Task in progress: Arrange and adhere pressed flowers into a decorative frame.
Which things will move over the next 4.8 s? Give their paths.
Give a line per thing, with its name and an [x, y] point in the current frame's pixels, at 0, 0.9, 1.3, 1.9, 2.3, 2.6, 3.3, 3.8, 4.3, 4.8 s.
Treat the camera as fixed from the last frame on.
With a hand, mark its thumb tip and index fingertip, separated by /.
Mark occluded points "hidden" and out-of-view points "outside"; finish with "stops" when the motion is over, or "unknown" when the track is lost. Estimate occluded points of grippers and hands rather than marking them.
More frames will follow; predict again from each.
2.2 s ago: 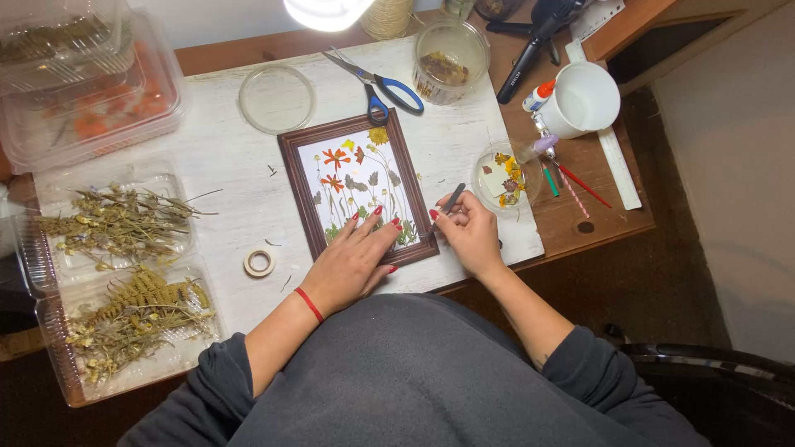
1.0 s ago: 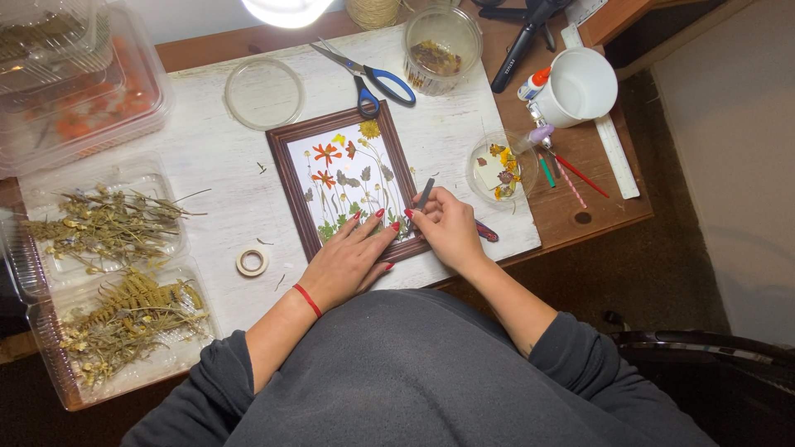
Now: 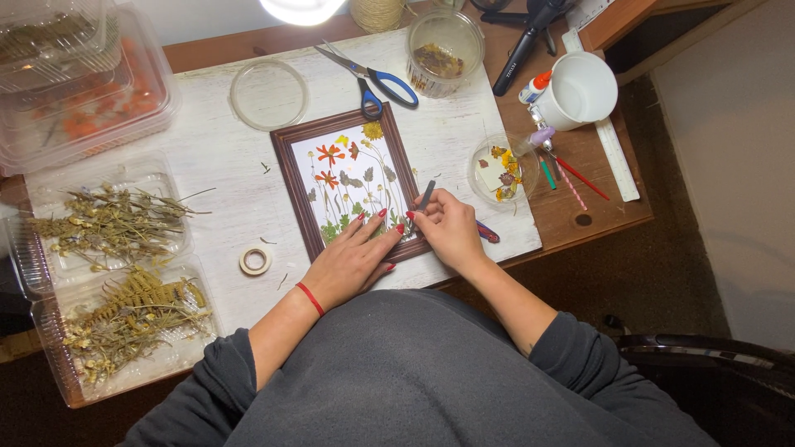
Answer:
metal tweezers: [421, 206] [445, 202] [447, 207] [444, 209] [429, 229] [418, 242] [415, 231] [408, 234] [435, 206] [437, 202]
left hand: [393, 267]/[398, 231] [385, 258]/[402, 233] [385, 261]/[403, 235] [386, 265]/[403, 239] [383, 270]/[392, 240] [382, 271]/[390, 242] [366, 269]/[365, 231] [342, 283]/[338, 249] [305, 290]/[311, 273] [292, 290]/[295, 277]
right hand: [416, 214]/[417, 204] [436, 207]/[438, 199] [436, 214]/[438, 205] [433, 217]/[436, 207] [430, 238]/[418, 233] [419, 253]/[420, 243] [417, 244]/[409, 230] [409, 244]/[406, 234] [431, 213]/[415, 208] [429, 210]/[422, 216]

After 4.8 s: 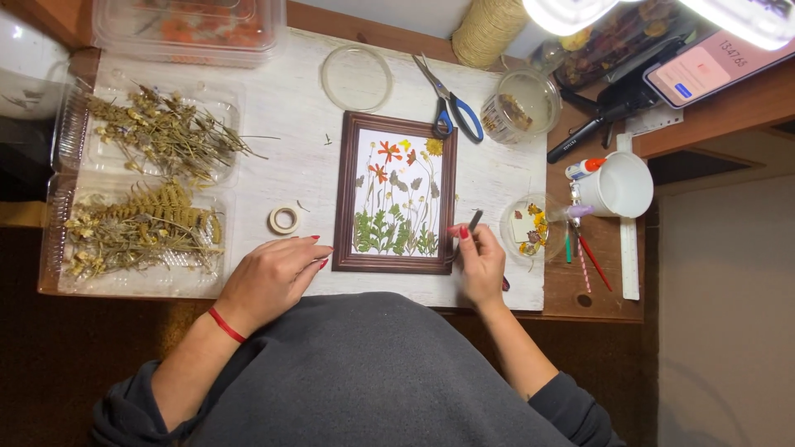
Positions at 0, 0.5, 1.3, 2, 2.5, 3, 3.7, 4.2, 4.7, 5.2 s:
metal tweezers: [471, 227] [449, 234] [454, 207] [440, 200] [443, 199] [451, 181] [446, 188] [446, 190] [442, 190] [439, 191]
left hand: [320, 264]/[326, 252] [362, 270]/[373, 253] [370, 269]/[387, 252] [385, 280]/[393, 250] [386, 286]/[394, 250] [388, 288]/[394, 251] [395, 291]/[406, 255] stops
right hand: [462, 232]/[452, 236] [436, 243]/[439, 235] [443, 215]/[448, 204] [428, 210]/[434, 199] [433, 209]/[438, 197] [440, 192]/[446, 179] [435, 199]/[441, 188] [435, 199]/[441, 189] [430, 201]/[436, 191] [428, 201]/[434, 192]

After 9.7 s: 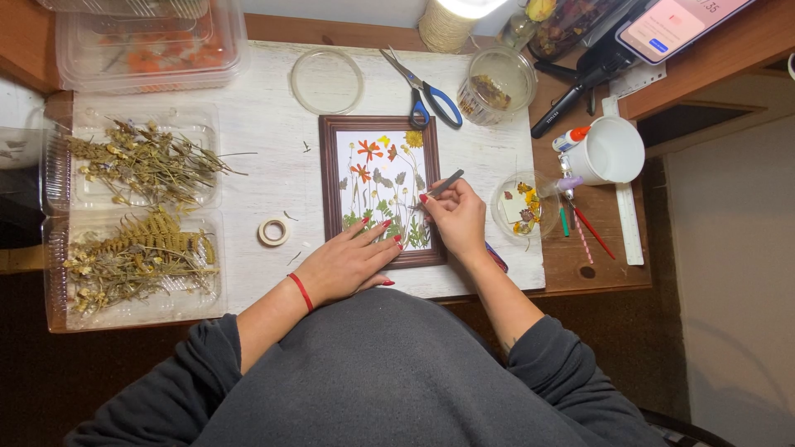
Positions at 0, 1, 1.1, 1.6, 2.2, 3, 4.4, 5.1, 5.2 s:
left hand: [391, 283]/[398, 245] [392, 285]/[398, 244] [392, 285]/[398, 244] [391, 284]/[398, 243] [391, 284]/[397, 243] [391, 284]/[396, 244] [361, 228]/[368, 225] [399, 246]/[389, 240] [399, 247]/[396, 238]
right hand: [425, 198]/[433, 189] [422, 198]/[427, 190] [422, 198]/[428, 191] [423, 199]/[431, 188] [425, 194]/[432, 184] [423, 194]/[430, 186] [412, 204]/[418, 195] stops

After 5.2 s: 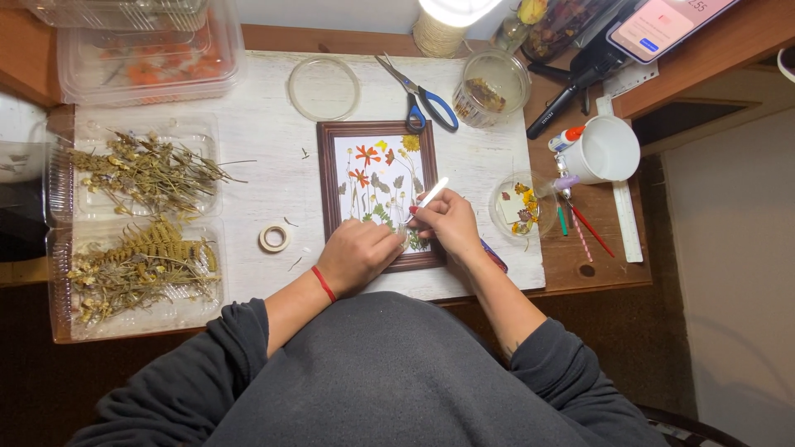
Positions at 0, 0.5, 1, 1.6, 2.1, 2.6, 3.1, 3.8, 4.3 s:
metal tweezers: [426, 200] [426, 201] [432, 195] [451, 194] [439, 201] [432, 202] [433, 204] [429, 204] [429, 196]
right hand: [414, 209]/[418, 200] [414, 210]/[421, 205] [419, 204]/[425, 198] [439, 201]/[443, 193] [430, 209]/[433, 200] [421, 211]/[426, 203] [424, 214]/[427, 204] [421, 213]/[423, 205] [418, 206]/[422, 198]

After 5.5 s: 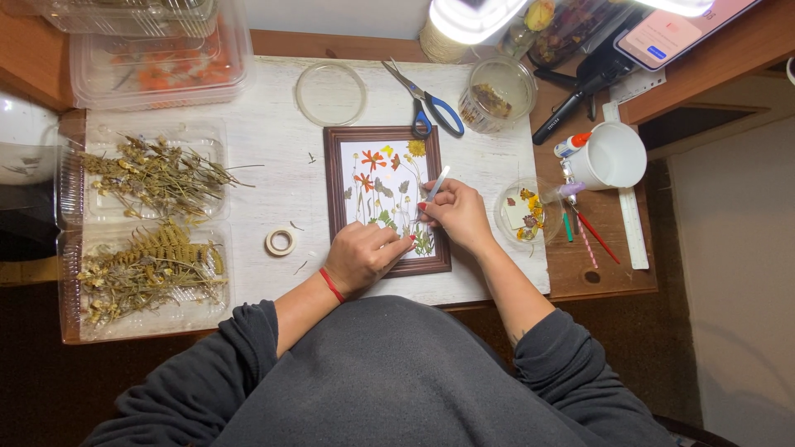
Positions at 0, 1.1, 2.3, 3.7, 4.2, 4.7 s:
metal tweezers: [432, 192] [431, 192] [439, 226] [447, 221] [441, 191] [431, 185]
left hand: [405, 247]/[407, 242] [403, 252]/[403, 252] [400, 284]/[397, 255] [400, 296]/[406, 242] [403, 295]/[398, 236] [405, 292]/[394, 233]
right hand: [424, 205]/[425, 189] [423, 203]/[425, 185] [430, 239]/[432, 227] [438, 233]/[437, 222] [428, 200]/[432, 192] [420, 195]/[424, 187]

